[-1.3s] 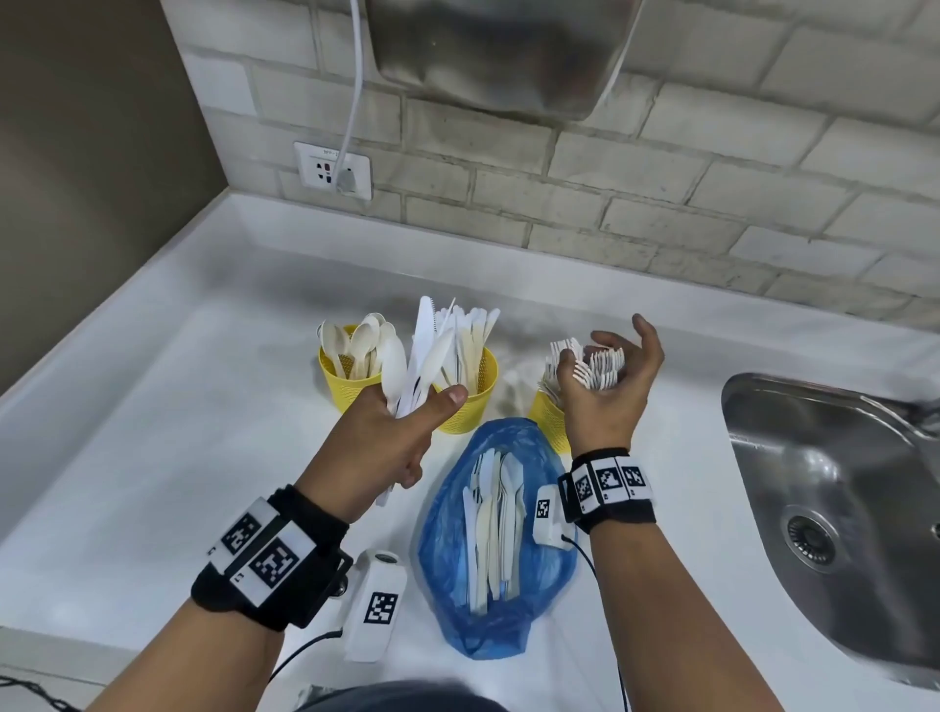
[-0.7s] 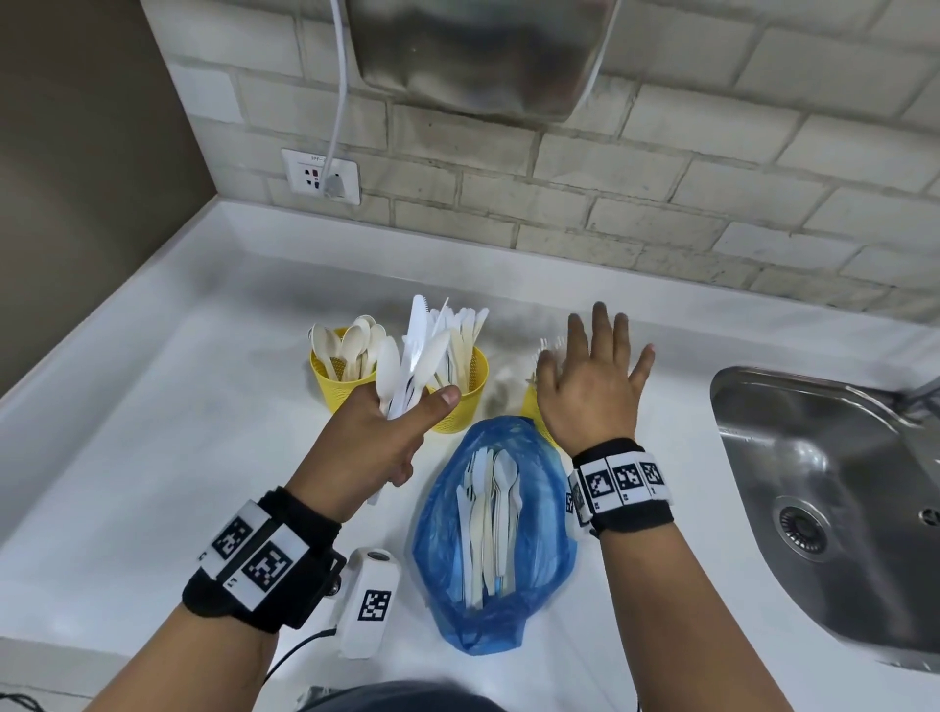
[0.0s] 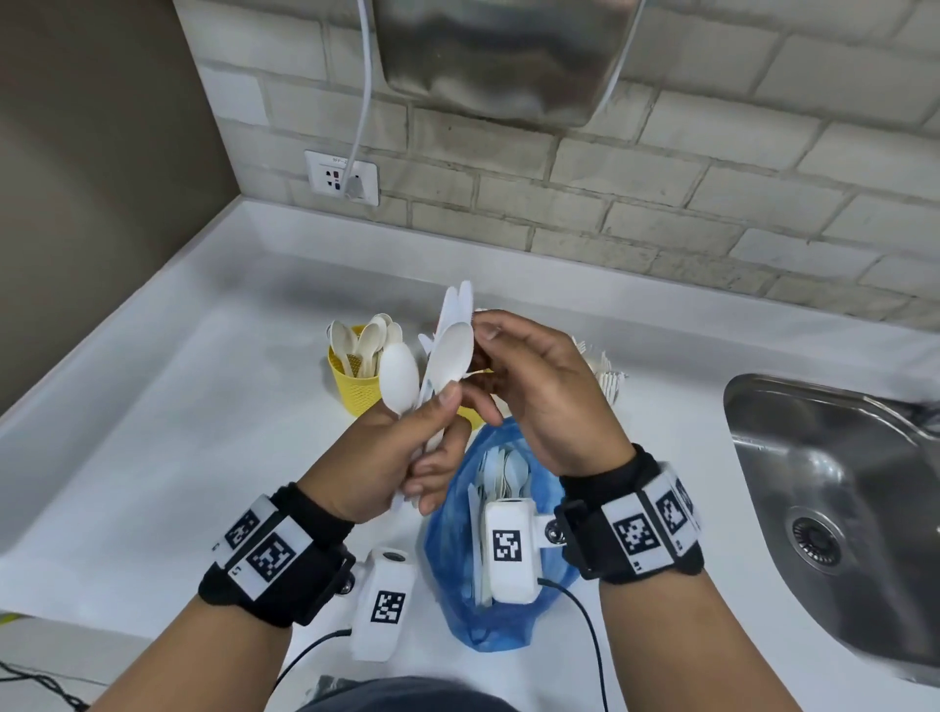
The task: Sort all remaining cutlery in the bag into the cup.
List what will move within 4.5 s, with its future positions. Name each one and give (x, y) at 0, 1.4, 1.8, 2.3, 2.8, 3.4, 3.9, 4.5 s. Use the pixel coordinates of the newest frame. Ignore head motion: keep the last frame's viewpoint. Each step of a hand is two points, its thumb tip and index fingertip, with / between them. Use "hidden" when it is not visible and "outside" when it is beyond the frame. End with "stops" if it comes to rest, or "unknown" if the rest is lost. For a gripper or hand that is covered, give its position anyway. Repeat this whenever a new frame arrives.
small bunch of white plastic cutlery, mainly spoons: (427, 376) (432, 378) (424, 376) (408, 371) (361, 326) hidden hidden hidden
white plastic knives: (454, 320) (522, 345) (461, 346) (516, 351) (537, 342) hidden hidden hidden
left hand: (467, 384)/(492, 427) (484, 406)/(449, 438) (453, 396)/(441, 398) (418, 386)/(412, 372) (371, 334)/(355, 326) (372, 346)/(366, 300) (370, 403)/(369, 378) (375, 402)/(370, 369)
right hand: (483, 330)/(453, 344) (462, 349)/(472, 363) (445, 363)/(445, 361) (478, 353)/(484, 364) (546, 292)/(517, 350) (462, 327)/(473, 283) (474, 392)/(476, 385) (459, 390)/(456, 388)

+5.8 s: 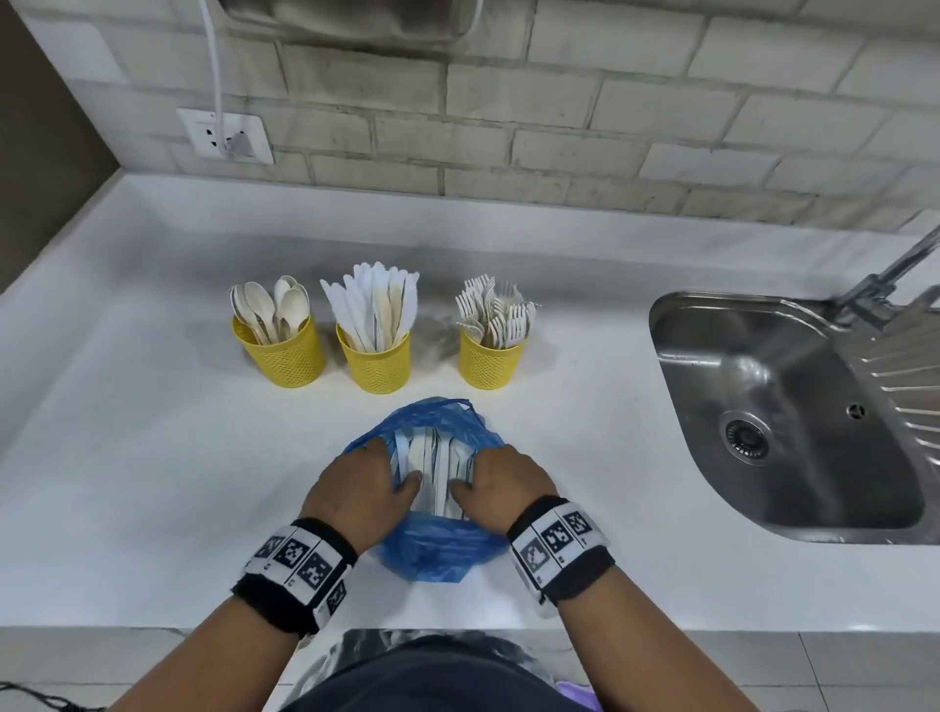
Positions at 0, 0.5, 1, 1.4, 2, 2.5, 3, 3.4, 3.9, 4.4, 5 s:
blue plastic bag: (433, 492) (447, 488) (453, 494) (454, 488) (459, 474) (456, 473) (460, 474) (477, 474) (480, 480) (463, 453) (457, 468)
large bundle of mixed white plastic cutlery: (433, 470) (450, 463) (461, 466) (458, 468) (471, 465) (473, 465) (479, 474) (497, 464) (499, 446) (373, 378) (486, 330)
left hand: (418, 468)/(388, 466) (421, 477)/(399, 469) (436, 473)/(423, 479) (450, 467)/(435, 478) (473, 480)/(469, 473) (457, 479)/(439, 468) (476, 484)/(460, 472) (464, 502)/(460, 489) (474, 476)/(467, 453) (396, 370)/(393, 381) (503, 345)/(487, 344)
right hand: (455, 479)/(484, 492) (451, 476)/(473, 480) (461, 475)/(470, 475) (462, 470)/(460, 478) (462, 467)/(447, 460) (463, 465)/(453, 464) (469, 465)/(465, 469) (515, 425)/(503, 378) (525, 425)/(516, 435) (559, 448)/(549, 456) (531, 363)/(500, 372)

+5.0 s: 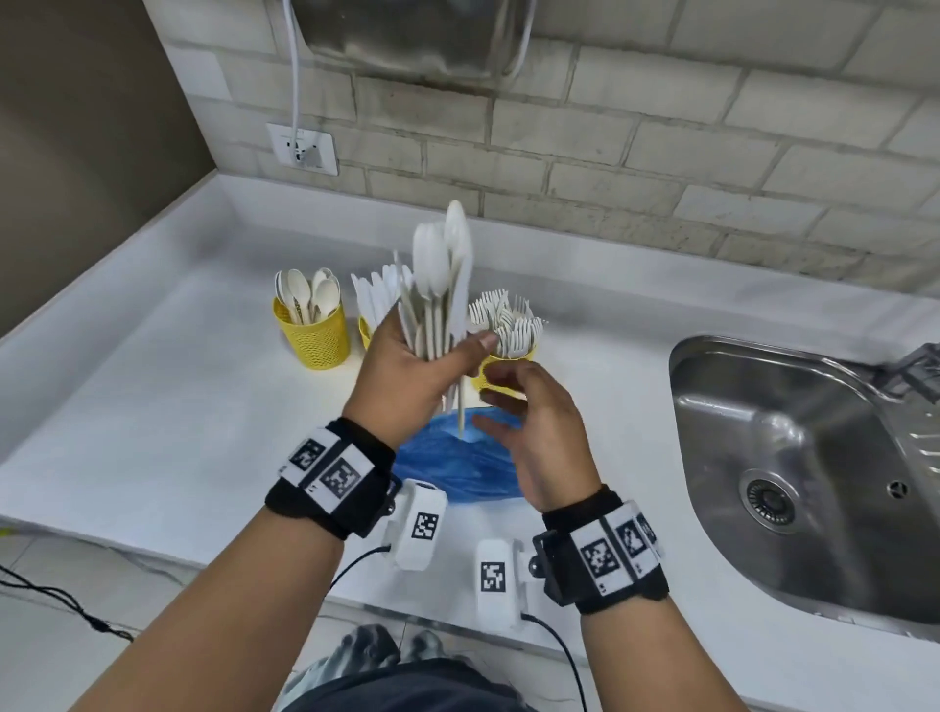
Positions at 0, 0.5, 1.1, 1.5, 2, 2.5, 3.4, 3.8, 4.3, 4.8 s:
large bundle of mixed white plastic cutlery: (439, 305) (488, 364) (466, 357) (414, 348) (315, 335) (284, 356) (281, 310) (255, 309) (263, 313) (267, 313)
stack of white plastic spoons: hidden hidden hidden hidden hidden hidden hidden hidden (262, 256) (282, 193)
left hand: (484, 341)/(470, 338) (521, 402)/(505, 355) (508, 383)/(507, 364) (417, 357)/(429, 350) (328, 345)/(327, 323) (276, 356)/(298, 337) (274, 317)/(281, 280) (248, 316)/(257, 268) (270, 329)/(255, 318) (287, 331)/(287, 322)
right hand: (515, 365)/(485, 370) (487, 372)/(460, 351) (493, 365)/(466, 346) (464, 361)/(465, 319) (362, 335)/(354, 297) (211, 280)/(265, 245) (262, 273)/(275, 245) (287, 272)/(270, 259) (290, 236)/(281, 239) (302, 200)/(291, 182)

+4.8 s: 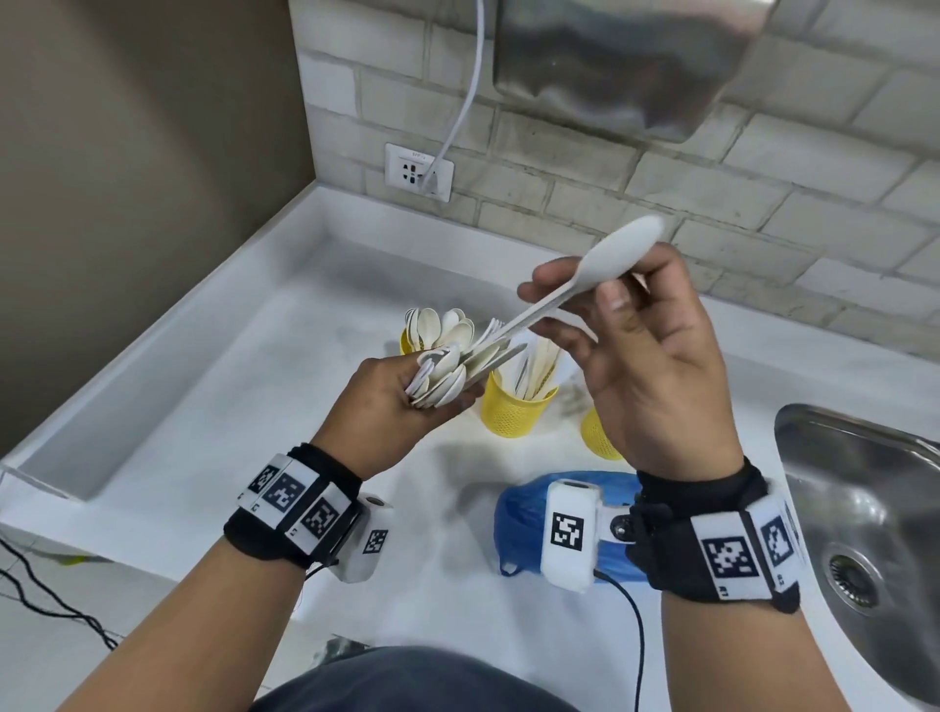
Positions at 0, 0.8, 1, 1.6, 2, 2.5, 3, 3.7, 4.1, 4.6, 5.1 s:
large bundle of mixed white plastic cutlery: (452, 373) (454, 381) (450, 384) (457, 399) (456, 384) (465, 379) (467, 386) (450, 363) (452, 363) (462, 369) (448, 361)
stack of white plastic spoons: (580, 279) (560, 328) (568, 328) (576, 352) (617, 323) (581, 322) (611, 323) (576, 321) (567, 338) (646, 318) (542, 360)
left hand: (474, 396)/(471, 384) (468, 401)/(463, 389) (470, 422)/(477, 404) (476, 419)/(453, 411) (467, 402)/(460, 386) (448, 385)/(477, 337) (470, 397)/(494, 346) (491, 400)/(495, 366) (494, 407)/(496, 372) (477, 382)/(470, 377) (467, 376)/(467, 355)
right hand: (602, 289)/(599, 270) (532, 337)/(517, 340) (526, 342)/(520, 346) (536, 379)/(542, 381) (579, 332)/(574, 331) (546, 300)/(551, 299) (627, 293)/(603, 308) (522, 336)/(519, 331) (522, 359)/(526, 367) (580, 329)/(567, 309) (475, 377)/(482, 356)

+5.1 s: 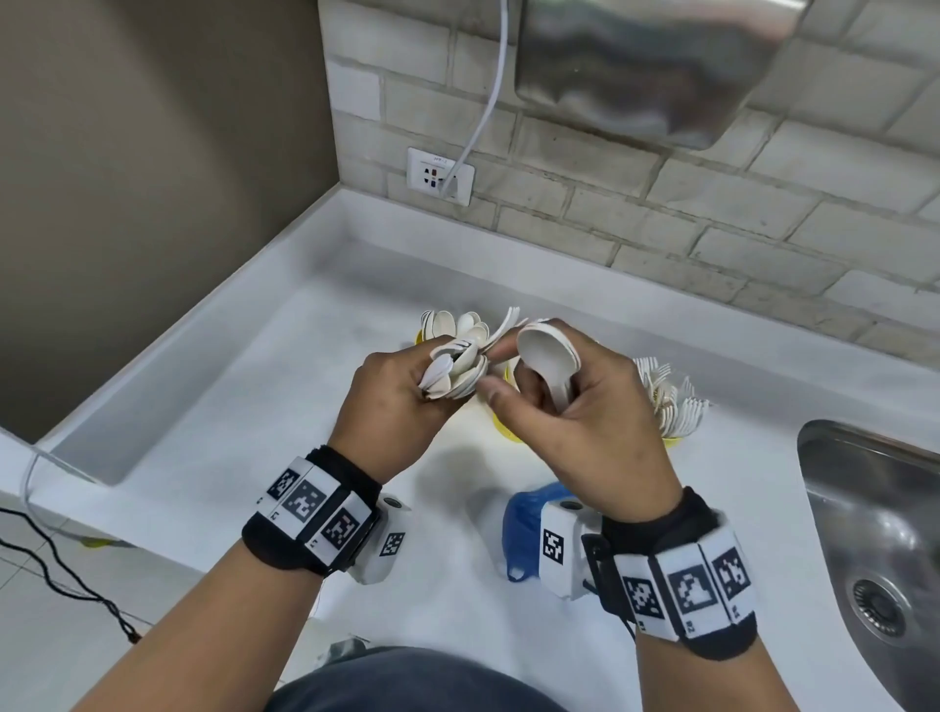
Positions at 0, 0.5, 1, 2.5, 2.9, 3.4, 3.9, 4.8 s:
large bundle of mixed white plastic cutlery: (460, 364) (458, 363) (465, 374) (473, 373) (472, 368) (469, 364) (486, 372) (480, 369)
stack of white plastic spoons: (552, 366) (523, 366) (526, 351) (588, 332) (583, 327) (590, 334) (600, 360) (606, 370)
left hand: (478, 379)/(479, 359) (467, 384)/(468, 362) (467, 400)/(467, 380) (488, 395)/(469, 365) (487, 391)/(470, 363) (493, 393)/(474, 373) (496, 401)/(486, 397) (491, 398)/(482, 371)
right hand: (485, 380)/(493, 360) (472, 377)/(487, 341) (493, 376)/(494, 354) (534, 335)/(537, 332) (535, 333)/(545, 359) (537, 330)/(544, 370) (588, 313)/(575, 332) (615, 306)/(596, 357)

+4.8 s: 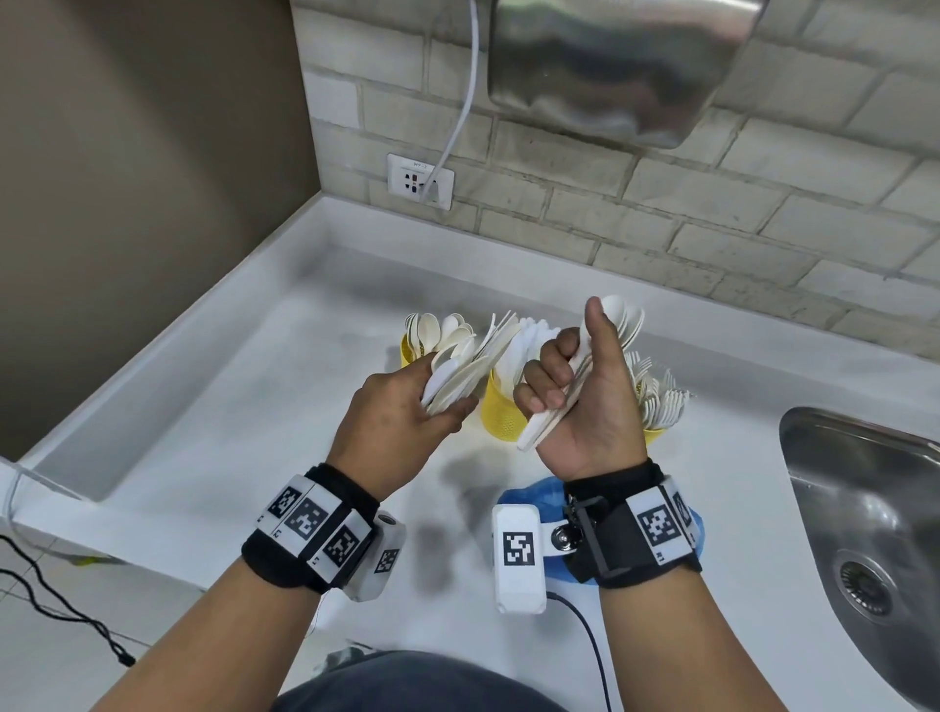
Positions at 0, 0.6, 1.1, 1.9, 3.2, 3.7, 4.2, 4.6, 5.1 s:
large bundle of mixed white plastic cutlery: (463, 368) (464, 374) (473, 374) (481, 374) (453, 354) (455, 354) (443, 368) (427, 394) (388, 384)
stack of white plastic spoons: (585, 364) (559, 345) (553, 347) (557, 332) (652, 333) (621, 356) (598, 359) (550, 364) (505, 373)
left hand: (474, 397)/(465, 371) (463, 392)/(457, 351) (447, 409)/(454, 352) (460, 410)/(469, 358) (467, 376)/(475, 390) (465, 377)/(476, 380) (466, 389)/(452, 433) (475, 453)/(438, 442) (428, 431)/(404, 431)
right hand: (590, 301)/(574, 352) (504, 354)/(505, 364) (503, 371)/(503, 385) (525, 327)/(544, 344) (687, 276)/(623, 304) (611, 304)/(591, 325) (559, 319)/(573, 371) (519, 322)/(517, 399) (460, 354)/(452, 393)

